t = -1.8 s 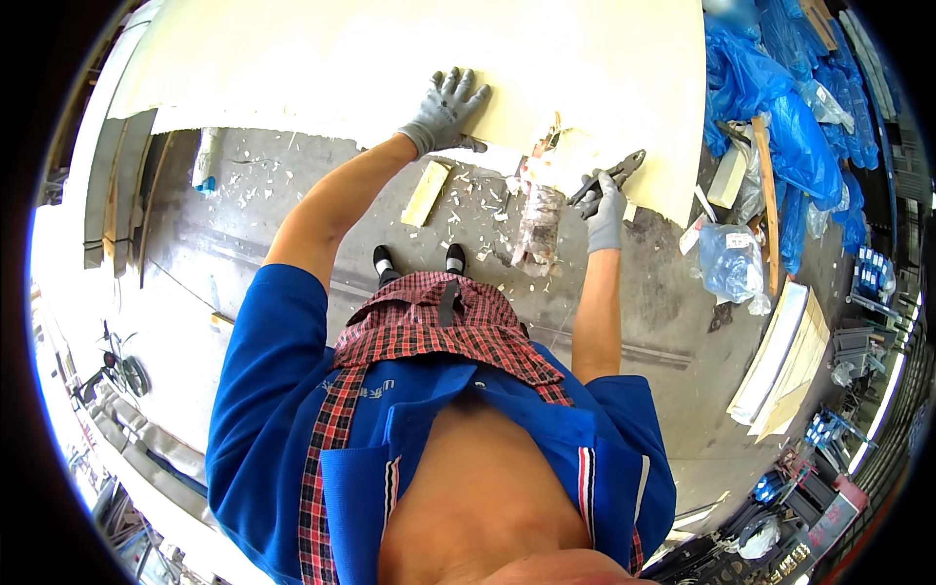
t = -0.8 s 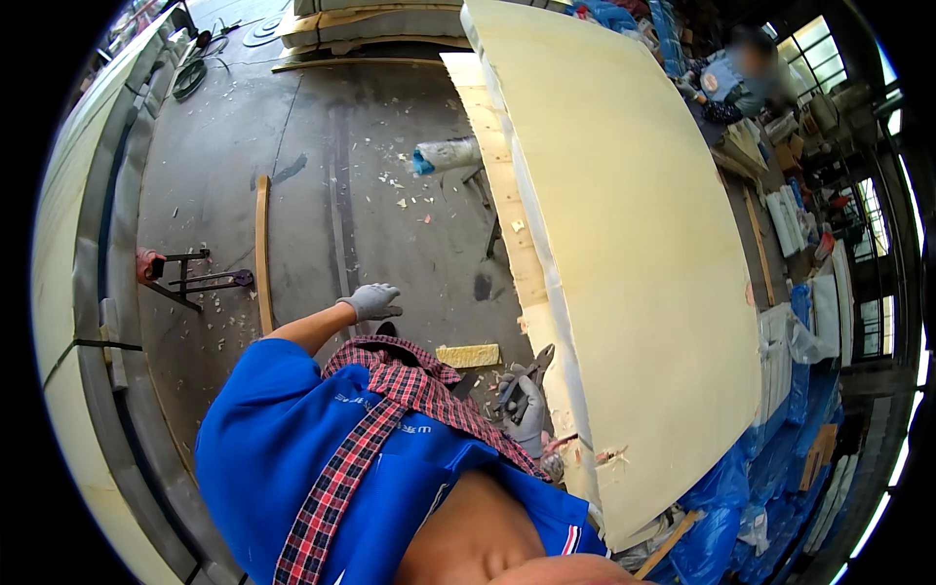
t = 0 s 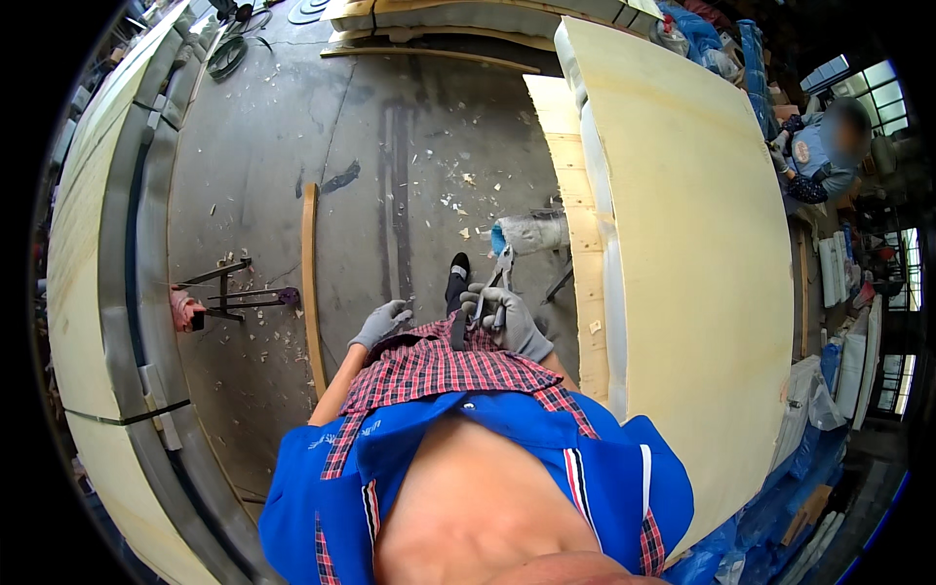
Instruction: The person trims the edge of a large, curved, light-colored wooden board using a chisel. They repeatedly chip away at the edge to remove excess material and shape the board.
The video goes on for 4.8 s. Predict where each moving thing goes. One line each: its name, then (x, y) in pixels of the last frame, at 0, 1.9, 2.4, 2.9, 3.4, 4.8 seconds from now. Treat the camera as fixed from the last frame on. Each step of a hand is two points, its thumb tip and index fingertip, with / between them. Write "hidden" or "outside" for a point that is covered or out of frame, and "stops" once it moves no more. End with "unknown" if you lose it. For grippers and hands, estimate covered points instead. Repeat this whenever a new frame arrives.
dark metal pliers: (494, 282) (567, 105) (568, 111) (571, 115) (569, 120) (549, 144)
left hand: (410, 313)/(404, 303) (612, 88)/(628, 84) (612, 100)/(630, 98) stops
right hand: (487, 290)/(474, 286) (547, 105)/(542, 106) (547, 105)/(542, 111) (549, 105)/(546, 114) (547, 110)/(542, 119) (547, 136)/(548, 141)

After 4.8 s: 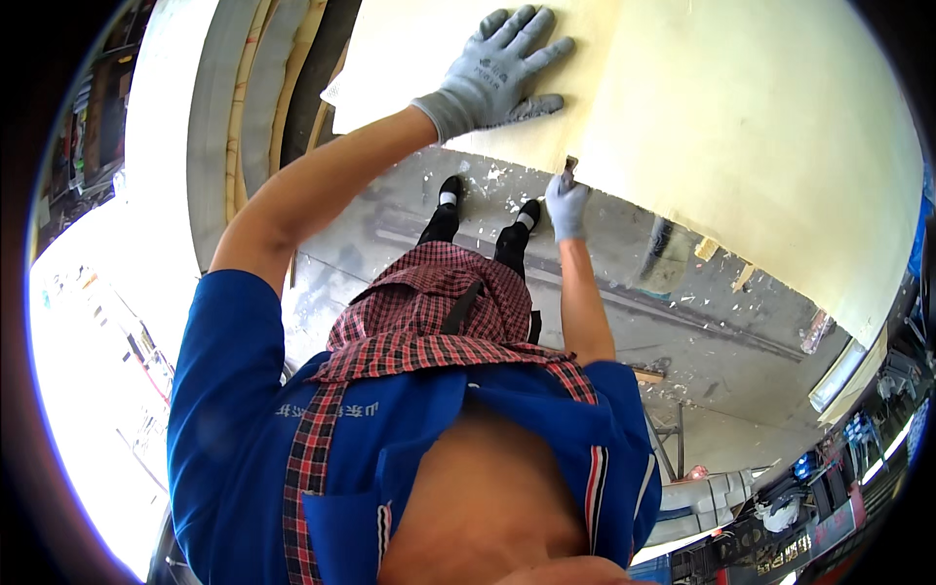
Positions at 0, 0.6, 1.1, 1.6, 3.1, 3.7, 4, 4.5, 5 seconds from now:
dark metal pliers: (567, 175) (513, 252) (567, 223) (576, 201) (548, 184) (558, 155) (528, 180) (559, 181) (550, 204)
left hand: (567, 99)/(576, 36) (544, 137)/(573, 63) (517, 146)/(566, 90) (525, 138)/(566, 92) (511, 120)/(553, 80) (508, 129)/(553, 88) (494, 125)/(540, 78) (507, 133)/(549, 91) (510, 126)/(551, 95)
right hand: (552, 171)/(561, 172) (493, 272)/(492, 265) (546, 247)/(547, 233) (548, 218)/(538, 219) (517, 199)/(523, 201) (536, 155)/(546, 152) (502, 204)/(503, 198) (541, 201)/(542, 197) (525, 225)/(513, 221)

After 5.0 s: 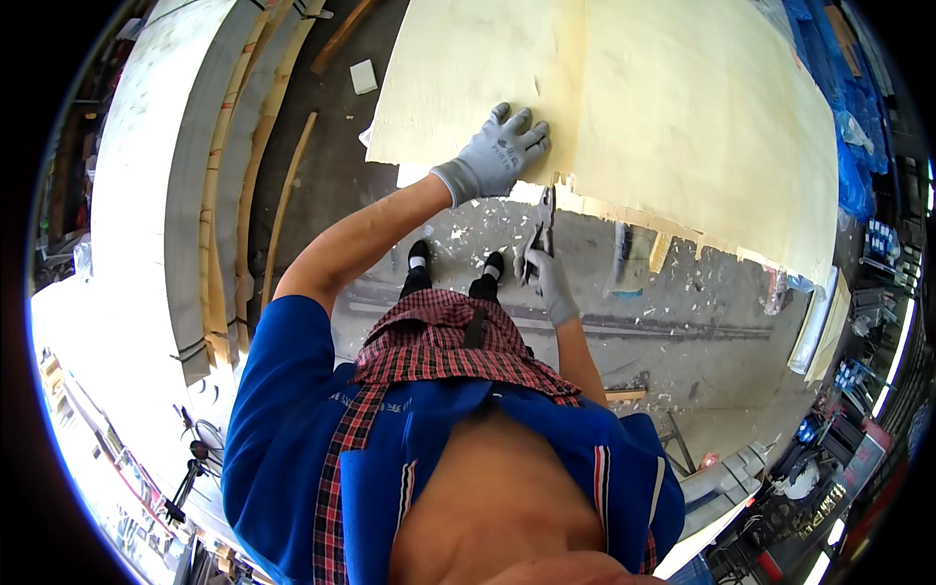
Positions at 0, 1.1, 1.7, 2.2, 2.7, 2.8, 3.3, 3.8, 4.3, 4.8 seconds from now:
dark metal pliers: (543, 228) (558, 192) (570, 206) (596, 174) (544, 241) (535, 264) (553, 219) (563, 198) (563, 202) (593, 191)
left hand: (517, 164)/(546, 138) (514, 172)/(548, 140) (533, 128)/(534, 84) (532, 128)/(535, 82) (528, 130)/(534, 81) (526, 129)/(532, 79) (502, 168)/(540, 127) (503, 166)/(538, 129) (503, 177)/(538, 138) (503, 178)/(540, 136)
right hand: (525, 248)/(513, 248) (541, 223)/(541, 226) (560, 226)/(562, 228) (619, 198)/(626, 205) (534, 265)/(520, 264) (531, 279)/(517, 276) (537, 241)/(532, 237) (544, 213)/(536, 224) (545, 217)/(545, 226) (591, 218)/(587, 227)

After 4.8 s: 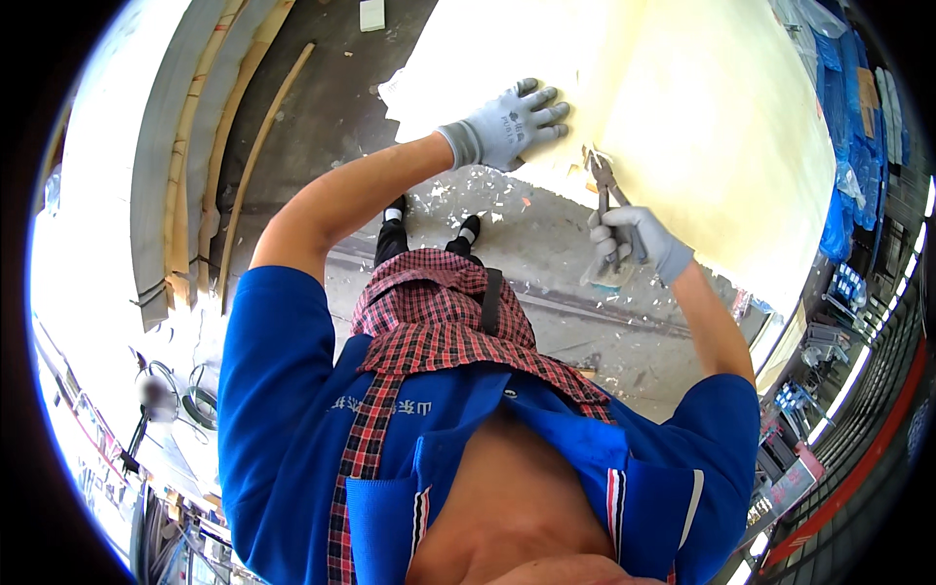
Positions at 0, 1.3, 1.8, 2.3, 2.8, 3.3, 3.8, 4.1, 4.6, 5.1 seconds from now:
dark metal pliers: (610, 195) (563, 201) (568, 187) (498, 250) (533, 238) (570, 232) (641, 114) (638, 111) (639, 113) (634, 180)
left hand: (519, 160)/(568, 126) (523, 146)/(565, 121) (518, 145)/(564, 120) (513, 137)/(560, 112) (502, 209)/(519, 180) (552, 162)/(556, 162) (551, 145)/(552, 162) (559, 151)/(558, 162) (680, 122)/(672, 109) (506, 126)/(542, 94)
right hand: (602, 221)/(596, 228) (547, 230)/(543, 226) (547, 205)/(547, 212) (507, 264)/(488, 259) (513, 255)/(507, 252) (551, 246)/(550, 240) (631, 135)/(634, 131) (626, 135)/(631, 132) (626, 135)/(630, 132) (620, 191)/(613, 185)

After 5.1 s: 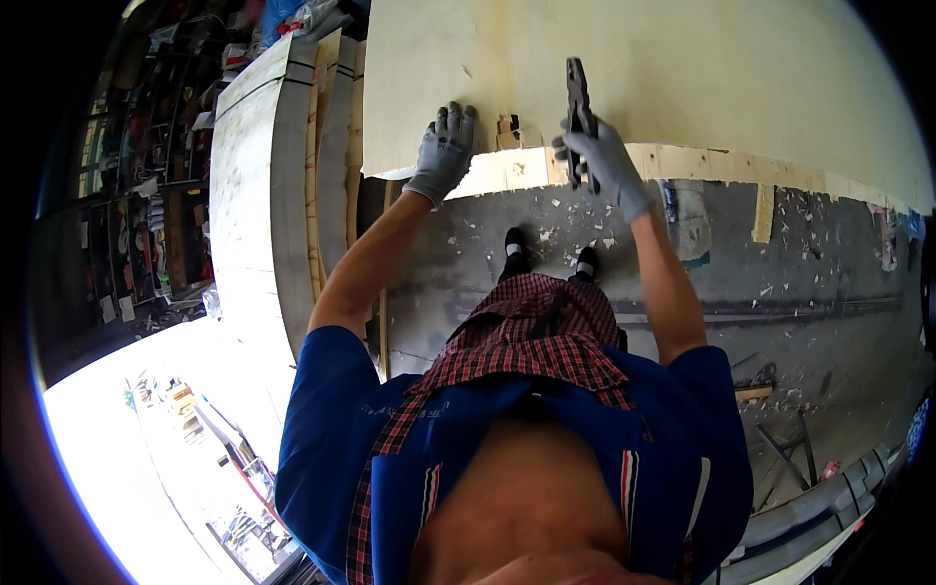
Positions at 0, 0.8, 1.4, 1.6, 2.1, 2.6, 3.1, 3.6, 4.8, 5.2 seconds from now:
dark metal pliers: (579, 120) (508, 160) (493, 154) (480, 168) (522, 173) (489, 181) (451, 165) (449, 253) (570, 283) (560, 238)
left hand: (465, 147)/(467, 108) (456, 131)/(463, 97) (452, 131)/(461, 94) (453, 128)/(464, 93) (464, 135)/(471, 100) (457, 135)/(466, 99) (452, 134)/(462, 103) (470, 152)/(483, 122) (467, 179)/(479, 171) (461, 180)/(478, 169)
right hand: (566, 139)/(566, 138) (493, 183)/(507, 170) (476, 181)/(482, 172) (465, 185)/(470, 172) (518, 200)/(526, 193) (478, 176)/(479, 172) (444, 140)/(442, 129) (443, 256)/(439, 246) (569, 305)/(565, 297) (557, 256)/(554, 256)

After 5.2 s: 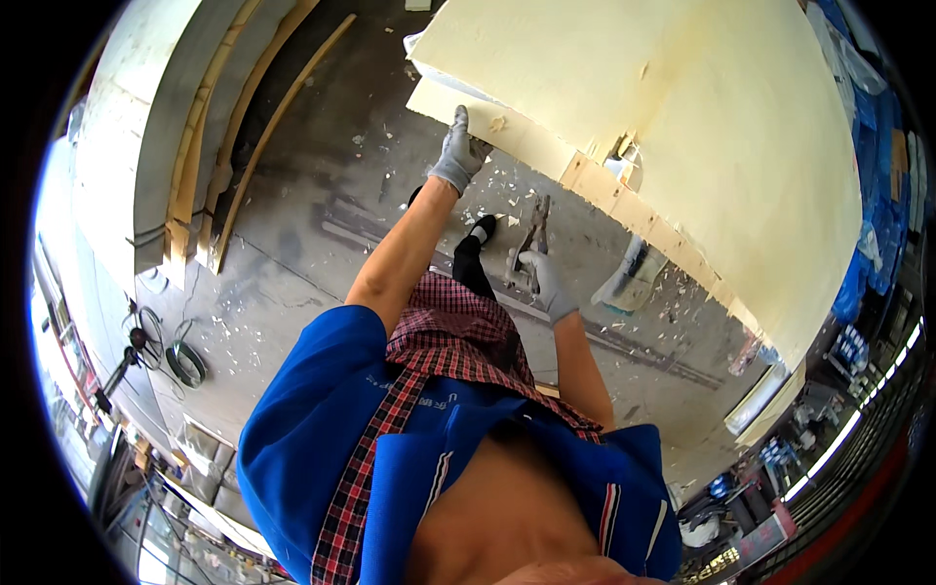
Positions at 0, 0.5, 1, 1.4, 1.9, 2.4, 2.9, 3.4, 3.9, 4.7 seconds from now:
dark metal pliers: (534, 237) (541, 203) (554, 214) (560, 218) (549, 212) (542, 192) (531, 188) (527, 182) stops
left hand: (459, 107)/(482, 108) (459, 107)/(474, 108) (489, 125)/(502, 120) (502, 123)/(518, 113) (497, 121)/(521, 125) (475, 109)/(503, 118) (464, 102)/(497, 112) (467, 103)/(500, 114) (471, 106)/(500, 117) (514, 132)/(523, 139)
right hand: (521, 253)/(517, 251) (524, 225)/(526, 222) (543, 226)/(538, 223) (558, 230)/(555, 220) (535, 232)/(536, 219) (528, 213)/(530, 208) (520, 208)/(525, 205) (510, 204)/(513, 199) (521, 187)/(526, 190) (518, 188)/(524, 189)

